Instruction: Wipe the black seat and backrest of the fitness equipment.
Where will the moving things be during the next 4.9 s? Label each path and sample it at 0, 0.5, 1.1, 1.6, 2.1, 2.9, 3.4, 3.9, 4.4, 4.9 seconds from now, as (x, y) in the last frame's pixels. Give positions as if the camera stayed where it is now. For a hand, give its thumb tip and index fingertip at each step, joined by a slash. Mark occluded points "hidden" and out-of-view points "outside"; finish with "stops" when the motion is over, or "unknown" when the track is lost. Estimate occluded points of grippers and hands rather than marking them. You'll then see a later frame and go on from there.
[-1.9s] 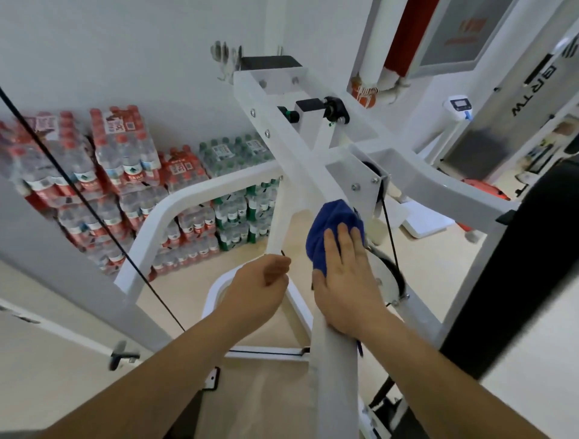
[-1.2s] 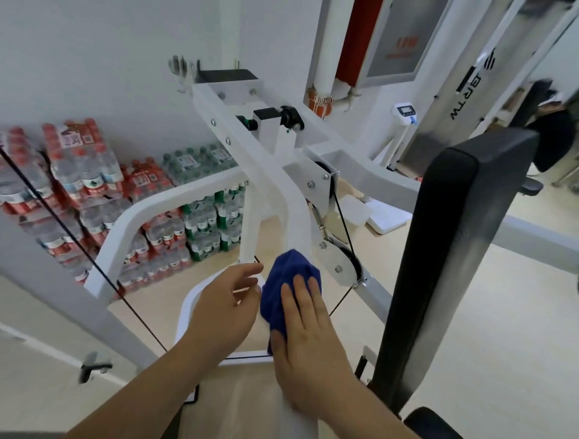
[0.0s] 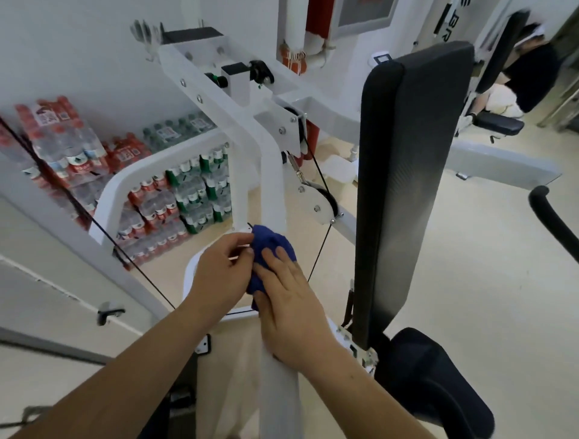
blue cleaning cloth: (270, 249) (332, 427) outside outside (420, 438) (347, 401) (343, 369) stops
left hand: (244, 249)/(256, 236) (323, 421)/(330, 394) outside outside (411, 433)/(418, 418) (343, 394)/(348, 383) (347, 374)/(350, 369) (355, 380)/(353, 378) (352, 394)/(356, 389) (349, 385)/(352, 383)
right hand: (259, 289)/(256, 259) (328, 387)/(325, 393) outside outside (436, 400)/(428, 393) (372, 410)/(367, 404) (364, 379)/(367, 376) (364, 385)/(367, 374) (363, 399)/(363, 384) (363, 398)/(364, 385)

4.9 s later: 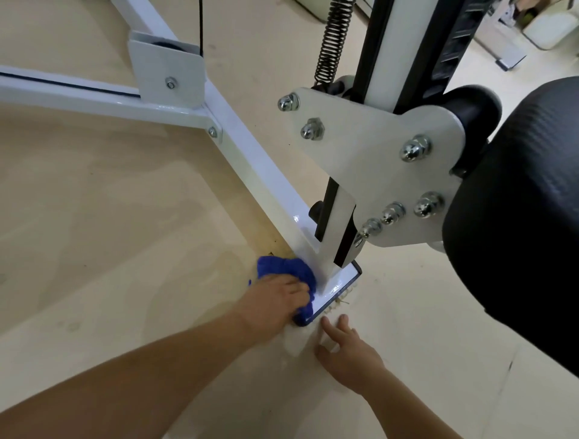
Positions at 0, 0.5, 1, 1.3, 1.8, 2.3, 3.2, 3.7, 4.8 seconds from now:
blue cleaning cloth: (288, 274) (304, 241) (304, 253) (280, 225) (300, 257) (323, 254) (330, 260) (282, 284) (367, 173)
left hand: (289, 311)/(297, 307) (306, 255)/(306, 254) (295, 252)/(292, 246) (269, 230)/(273, 221) (285, 256)/(287, 250) (311, 254)/(328, 253) (325, 263)/(333, 260) (268, 260)/(283, 253) (343, 169)/(363, 136)
right hand: (318, 343)/(323, 315) (317, 341)/(323, 315) (307, 349)/(324, 309) (308, 350)/(326, 309) (305, 354)/(325, 310) (305, 350)/(326, 308) (307, 353)/(326, 311) (299, 323)/(305, 311) (427, 65)/(458, 54)

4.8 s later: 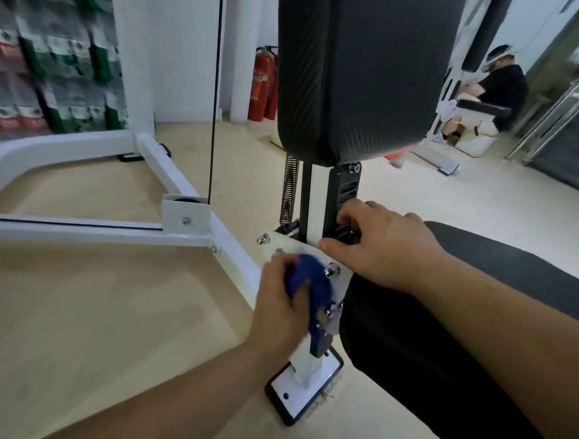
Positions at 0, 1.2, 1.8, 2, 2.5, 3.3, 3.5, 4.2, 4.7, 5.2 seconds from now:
blue cleaning cloth: (309, 283) (294, 265) (315, 299) (296, 275) (322, 299) (268, 251) (287, 263) (309, 275) (316, 226) (290, 263)
left hand: (296, 281)/(302, 263) (283, 264)/(288, 242) (317, 308)/(321, 285) (292, 284)/(292, 263) (321, 310)/(333, 291) (269, 238)/(252, 233) (296, 270)/(284, 247) (311, 272)/(312, 247) (308, 232)/(311, 210) (280, 262)/(286, 239)
right hand: (317, 237)/(339, 224) (331, 247)/(333, 248) (334, 270)/(340, 244) (333, 270)/(341, 247) (334, 273)/(340, 248) (338, 275)/(339, 248) (337, 272)/(340, 246) (335, 272)/(342, 243) stops

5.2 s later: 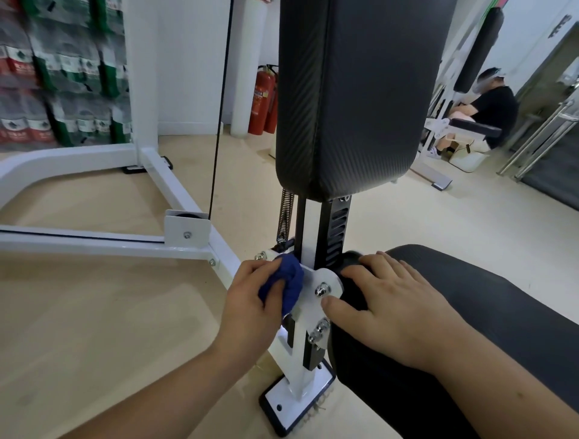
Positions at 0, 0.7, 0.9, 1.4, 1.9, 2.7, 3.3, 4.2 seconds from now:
blue cleaning cloth: (285, 281) (303, 311) (286, 309) (237, 360) (189, 350) (212, 319) (214, 310) (213, 299)
left hand: (276, 280)/(282, 259) (315, 302)/(311, 312) (292, 291)/(289, 278) (239, 344)/(251, 336) (190, 331)/(200, 336) (161, 330)/(166, 303) (161, 343)/(163, 323) (160, 340)/(164, 318)
right hand: (326, 293)/(334, 265) (323, 294)/(332, 266) (324, 293)/(333, 265) (253, 319)/(247, 305) (177, 353)/(189, 320) (229, 292)/(223, 285) (222, 291)/(218, 266) (215, 286)/(221, 275)

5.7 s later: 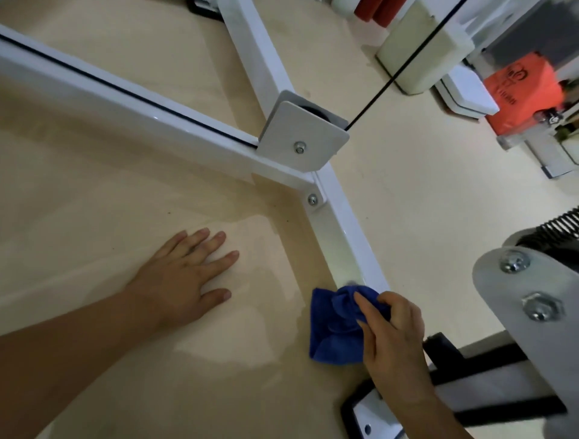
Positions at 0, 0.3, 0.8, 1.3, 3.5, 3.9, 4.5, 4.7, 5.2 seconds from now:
blue cleaning cloth: (342, 324) (335, 309) (341, 354) (313, 305) (374, 372) (362, 375) (256, 212) (279, 194) (257, 185)
left hand: (230, 290)/(233, 255) (231, 288)/(239, 248) (231, 288)/(238, 248) (331, 330)/(318, 320) (374, 350)/(364, 328) (370, 349)/(366, 345) (255, 202)/(248, 193) (281, 185)/(268, 176) (250, 174)/(243, 170)
right hand: (370, 321)/(364, 298) (364, 309)/(353, 279) (366, 358)/(363, 335) (312, 301)/(311, 288) (363, 254)/(355, 248) (367, 259)/(356, 248) (322, 208)/(329, 184) (319, 208)/(327, 185) (321, 195)/(324, 187)

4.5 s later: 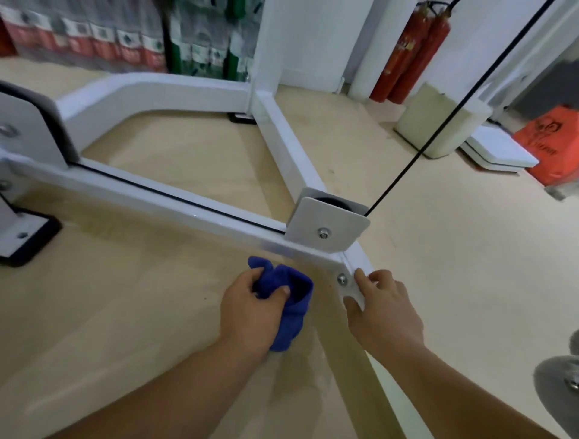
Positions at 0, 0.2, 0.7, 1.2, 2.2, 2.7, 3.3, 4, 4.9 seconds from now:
blue cleaning cloth: (285, 297) (307, 276) (285, 268) (269, 263) (325, 222) (319, 234) (354, 224) (218, 274) (112, 193)
left hand: (284, 287)/(277, 278) (309, 267)/(296, 259) (279, 257)/(272, 254) (263, 253)/(256, 250) (330, 216)/(314, 212) (320, 226)/(309, 204) (352, 215)/(355, 210) (211, 266)/(213, 249) (131, 191)/(111, 185)
right hand: (351, 290)/(357, 264) (348, 290)/(355, 264) (349, 277)/(352, 266) (346, 281)/(351, 264) (345, 288)/(353, 261) (341, 287)/(355, 259) (341, 289)/(354, 262) (263, 319)/(287, 288) (182, 309)/(232, 262)

